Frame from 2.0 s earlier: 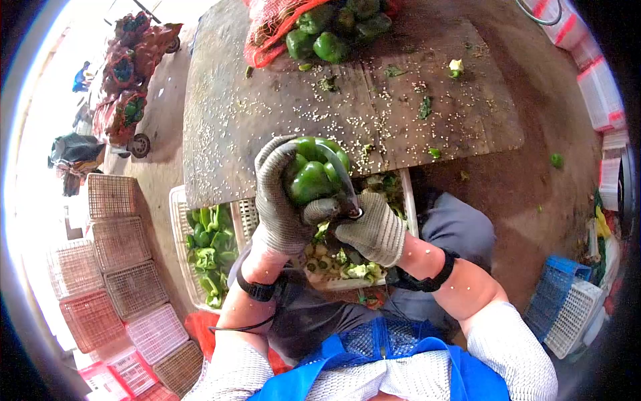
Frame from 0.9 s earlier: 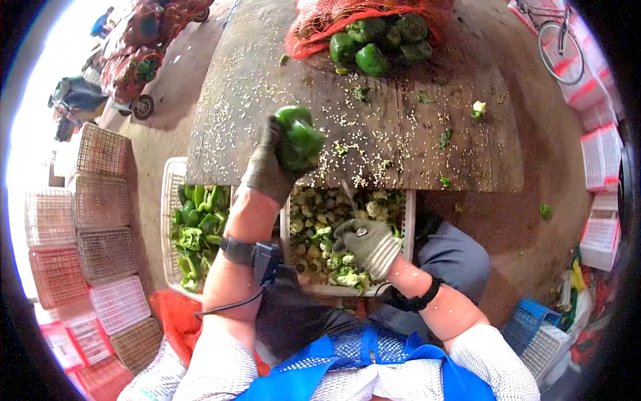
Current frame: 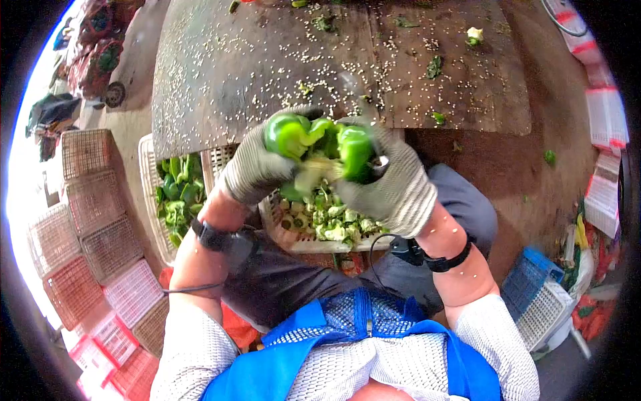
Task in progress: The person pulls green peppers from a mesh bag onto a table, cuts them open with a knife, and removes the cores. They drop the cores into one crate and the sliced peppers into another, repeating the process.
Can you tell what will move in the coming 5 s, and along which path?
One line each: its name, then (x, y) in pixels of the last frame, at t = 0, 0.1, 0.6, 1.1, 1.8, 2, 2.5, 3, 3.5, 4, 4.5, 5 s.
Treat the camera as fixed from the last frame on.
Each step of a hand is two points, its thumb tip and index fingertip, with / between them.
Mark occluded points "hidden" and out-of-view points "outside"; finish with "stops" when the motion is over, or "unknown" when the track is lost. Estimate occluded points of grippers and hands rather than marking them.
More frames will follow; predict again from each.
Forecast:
curved knife: (361, 112) (392, 101) (423, 84) (373, 108) (362, 132) (381, 102) (366, 103) (368, 156) (374, 119) (363, 128) (388, 109) (350, 105)
green bell pepper: (320, 148) (357, 151) (373, 129) (356, 130) (349, 150) (355, 153) (350, 153) (150, 240) hidden hidden hidden hidden
green pepper half: hidden (287, 148) (263, 75) (227, 84) (227, 84) (227, 84) (227, 84) (227, 84) (224, 80) (233, 65) (335, 147) (320, 147)
left hand: (299, 170)/(314, 112) (260, 136)/(306, 105) (261, 72)/(247, 57) (334, 171)/(333, 148) (328, 176)/(334, 168) (312, 197)/(310, 181) (320, 197)/(327, 161) (170, 254)/(135, 236) (234, 83)/(227, 76) (253, 78)/(252, 70) (328, 187)/(349, 138) (319, 149)/(326, 137)
right hand: (335, 179)/(344, 128) (347, 177)/(346, 129) (394, 136)/(363, 134) (342, 146)/(341, 129) (335, 175)/(334, 152) (349, 164)/(340, 137) (360, 145)/(336, 139) (348, 196)/(315, 180) (344, 156)/(327, 153) (336, 162)/(332, 146) (353, 161)/(337, 123) (328, 154)/(313, 128)

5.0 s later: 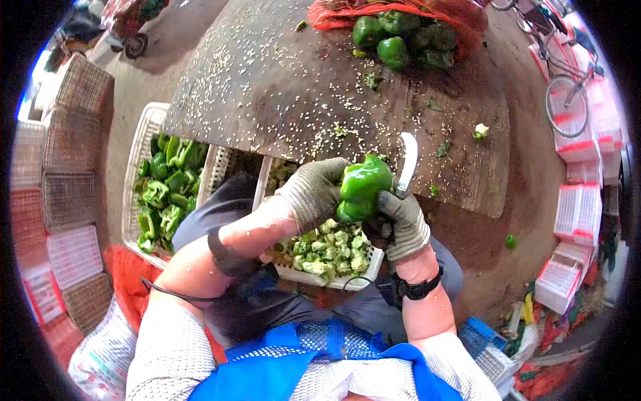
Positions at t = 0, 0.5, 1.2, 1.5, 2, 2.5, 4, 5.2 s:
curved knife: (408, 165) (396, 172) (463, 197) (454, 179) (421, 159) (407, 162) (332, 195) (433, 168)
green pepper half: (364, 187) (342, 184) hidden hidden hidden hidden hidden hidden
green bell pepper: (399, 22) (399, 22) (399, 22) (399, 22) (409, 32) (360, 65) (298, 110) (394, 196)
green bell pepper: (368, 32) (368, 32) (368, 32) (373, 25) (350, 30) (326, 36) stops
green bell pepper: (394, 52) (394, 52) (394, 52) (394, 52) (408, 64) (382, 104) stops
green bell pepper: hidden hidden hidden (427, 38) (425, 45) (387, 59) stops
left hand: (357, 189)/(363, 181) (348, 210)/(345, 178) (254, 140)/(246, 127) (404, 37)/(386, 18) (431, 42)/(430, 29) (376, 72)/(371, 57) (276, 80)/(308, 86) (348, 126)/(377, 144)
right hand: (386, 196)/(364, 170) (346, 202)/(353, 178) (427, 222)/(422, 209) (426, 200)/(419, 191) (405, 171)/(397, 164) (389, 183)/(382, 174) (318, 223)/(318, 228) (398, 211)/(389, 180)

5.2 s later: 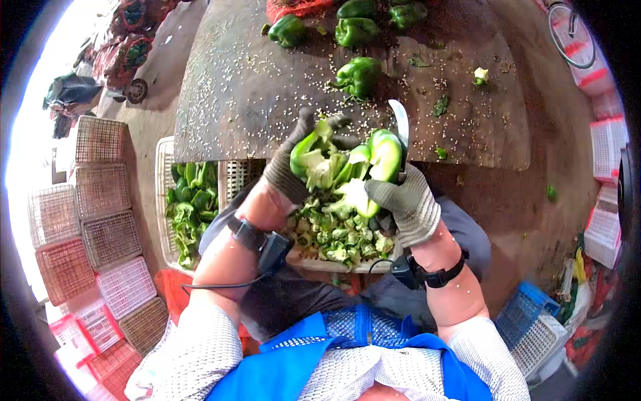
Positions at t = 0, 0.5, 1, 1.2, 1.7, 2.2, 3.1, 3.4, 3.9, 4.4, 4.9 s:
curved knife: (402, 130) (414, 121) (378, 150) (369, 163) (375, 131) (379, 165) (381, 144) (376, 152) (355, 160) (358, 151) (389, 148)
green bell pepper: (373, 170) (377, 162) (360, 172) (350, 193) (351, 171) (146, 249) hidden hidden hidden hidden hidden
green pepper half: (317, 157) (283, 114) (257, 126) (257, 126) (257, 126) (257, 126) (268, 122) (354, 168) (341, 185) (331, 189) (348, 181)
left hand: (302, 114)/(348, 120) (285, 103)/(267, 82) (352, 211)/(350, 196) (339, 235)/(350, 217) (314, 221)/(318, 179) (162, 257)/(159, 233) (270, 140)/(267, 136) (349, 207)/(341, 192) (339, 213)/(348, 203) (313, 179)/(310, 176) (323, 223)/(321, 180)
right hand: (365, 187)/(360, 155) (383, 163)/(373, 157) (354, 175)/(351, 171) (346, 193)/(357, 172) (360, 159)/(350, 156) (377, 195)/(336, 186) (352, 178)/(349, 166) (347, 193)/(351, 158) (336, 205)/(336, 177) (334, 191)/(330, 167) (353, 189)/(348, 168)

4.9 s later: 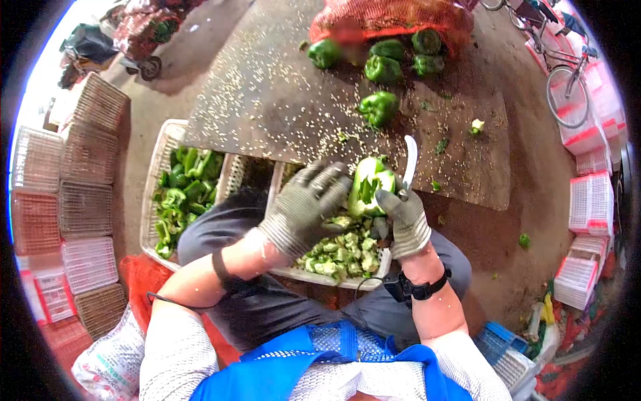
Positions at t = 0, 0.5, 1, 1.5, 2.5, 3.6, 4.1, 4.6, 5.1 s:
curved knife: (410, 164) (393, 191) (391, 170) (369, 173) (363, 185) (382, 162) (402, 170) (430, 154) (426, 154)
green pepper half: (372, 186) (178, 183) hidden hidden hidden hidden hidden hidden hidden
green bell pepper: (324, 53) (324, 53) (325, 52) (329, 69) (343, 176) (332, 154) (366, 183) (381, 184) (391, 183)
green pepper half: hidden hidden hidden hidden hidden hidden hidden (337, 130) (315, 127)
left hand: (338, 223)/(347, 182) (195, 221)/(183, 203) (329, 54)/(314, 43) (339, 73)/(335, 64) (367, 205)/(360, 134) (342, 141)/(341, 135) (382, 193)/(378, 154) (317, 112)/(340, 112) (372, 181)/(382, 166)
right hand: (378, 192)/(370, 177) (368, 226)/(348, 204) (362, 197)/(356, 188) (349, 195)/(344, 190) (331, 224)/(323, 211) (349, 189)/(350, 182) (367, 207)/(382, 167) (400, 187)/(387, 169) (408, 183)/(388, 172)

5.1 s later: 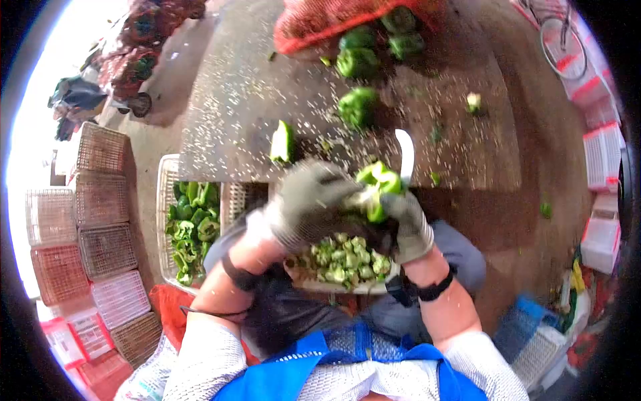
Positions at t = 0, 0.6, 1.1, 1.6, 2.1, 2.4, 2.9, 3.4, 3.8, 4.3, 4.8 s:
curved knife: (406, 157) (357, 193) (365, 182) (404, 179) (382, 206) (389, 183) (374, 179) (379, 183) (363, 188) (355, 181) (369, 174)
green bell pepper: (378, 190) (355, 234) (363, 236) (370, 223) (168, 241) hidden hidden hidden hidden hidden hidden
green pepper half: (281, 142) (281, 142) (281, 142) (281, 142) (281, 142) (294, 147) (301, 142) (351, 194) (354, 204) (333, 207) (345, 212)
left hand: (348, 201)/(356, 181) (344, 274)/(353, 251) (329, 232)/(332, 225) (340, 258)/(342, 214) (189, 251)/(158, 229) (280, 167)/(282, 151) (307, 148)/(299, 149) (352, 208)/(348, 196) (354, 215)/(361, 212) (317, 266)/(326, 251) (323, 242)/(336, 226)
right hand: (386, 197)/(368, 183) (335, 236)/(334, 217) (340, 227)/(331, 203) (377, 220)/(357, 192) (355, 245)/(338, 217) (355, 215)/(345, 203) (351, 208)/(349, 194) (351, 219)/(353, 190) (338, 225)/(341, 206) (331, 228)/(327, 195) (363, 203)/(340, 197)

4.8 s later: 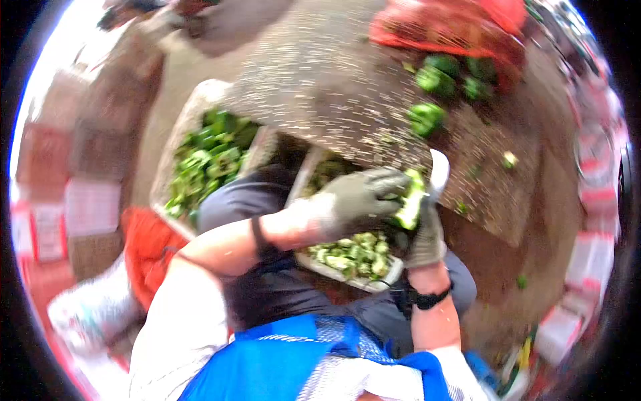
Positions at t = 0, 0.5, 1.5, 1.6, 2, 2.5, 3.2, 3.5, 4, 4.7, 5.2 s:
curved knife: (439, 175) (435, 203) (472, 148) (473, 149) (471, 151) (466, 153) (457, 152) (476, 148) (481, 162) (466, 154) (469, 148)
green pepper half: (411, 198) (215, 163) hidden hidden hidden hidden hidden hidden hidden hidden hidden
red mesh bag: (451, 28) (451, 28) (464, 24) (465, 22) (467, 23) (460, 22) (461, 23) (459, 27) (463, 26) (469, 25) (465, 35)
green bell pepper: hidden hidden hidden hidden (478, 51) (465, 118) stops
green bell pepper: hidden hidden hidden hidden hidden (436, 65) (442, 89) stops
green bell pepper: hidden hidden (447, 43) (445, 45) (430, 51) stops
green bell pepper: hidden hidden hidden hidden hidden (427, 29) (448, 67) stops
green bell pepper: hidden hidden hidden hidden hidden hidden (424, 43) (435, 47) (450, 54) (452, 59) (452, 59)
left hand: (379, 218)/(398, 208) (227, 165)/(208, 131) (447, 40)/(444, 33) (457, 37)/(453, 31) (474, 44)/(471, 40) (438, 20)/(435, 13) (446, 25)/(444, 19) (438, 25)/(434, 19) (464, 42)/(461, 34) (474, 47)/(473, 41) (468, 56)/(467, 50)
right hand: (429, 197)/(401, 185) (421, 220)/(401, 199) (464, 149)/(445, 147) (467, 148)/(449, 145) (461, 148)/(448, 146) (451, 151)/(439, 148) (443, 149)/(429, 148) (467, 144)/(452, 142) (476, 156)/(460, 151) (460, 152)/(445, 148) (466, 144)/(450, 138)

